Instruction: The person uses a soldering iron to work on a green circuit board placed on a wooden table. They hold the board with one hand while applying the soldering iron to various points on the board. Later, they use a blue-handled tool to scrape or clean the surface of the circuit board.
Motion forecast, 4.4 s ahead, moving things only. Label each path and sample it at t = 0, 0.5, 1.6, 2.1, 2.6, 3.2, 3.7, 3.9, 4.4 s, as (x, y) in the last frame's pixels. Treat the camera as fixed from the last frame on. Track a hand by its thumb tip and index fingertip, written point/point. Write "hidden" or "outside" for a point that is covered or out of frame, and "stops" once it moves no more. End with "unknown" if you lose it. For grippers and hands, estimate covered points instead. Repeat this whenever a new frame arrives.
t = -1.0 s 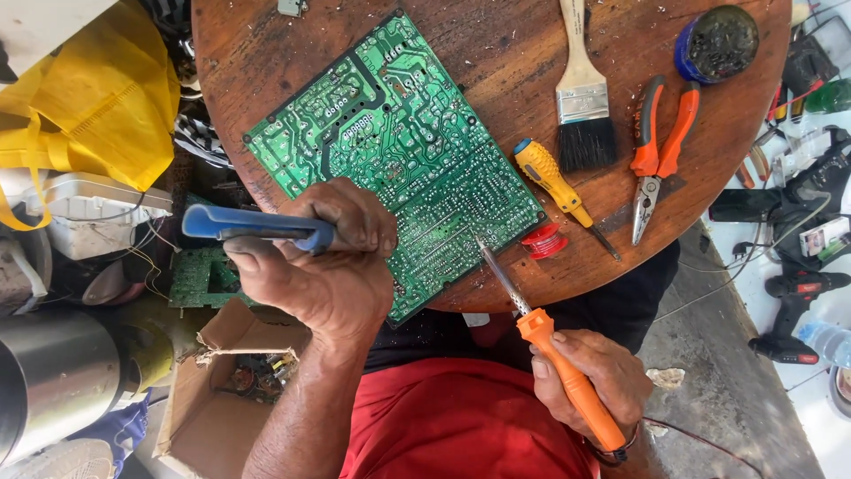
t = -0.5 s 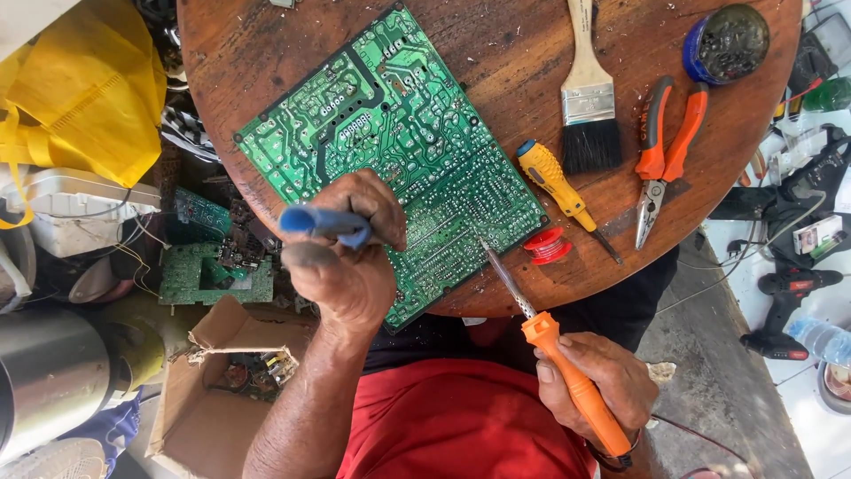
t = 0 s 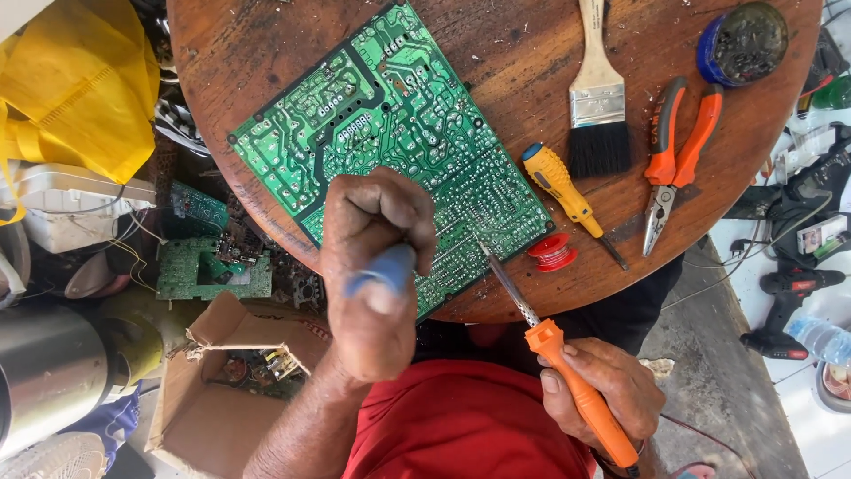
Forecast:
blue desoldering pump: (387, 271) (378, 221) (406, 199) (406, 186) (400, 181) (417, 176) (441, 189) (441, 188) (287, 265)
left hand: (393, 276)/(397, 225) (390, 262)/(397, 196) (418, 213)/(432, 187) (416, 203)/(434, 157) (407, 215)/(416, 139) (454, 207)/(446, 147) (478, 218)/(474, 175) (475, 215)/(472, 173) (204, 317)/(374, 271)
right hand: (549, 368)/(566, 351) (551, 370)/(570, 355) (550, 366)/(565, 351) (558, 367)/(575, 352) (555, 364)/(571, 351) (556, 365)/(573, 354) (555, 361)/(571, 350) (551, 365)/(570, 356) (564, 381)/(584, 367)

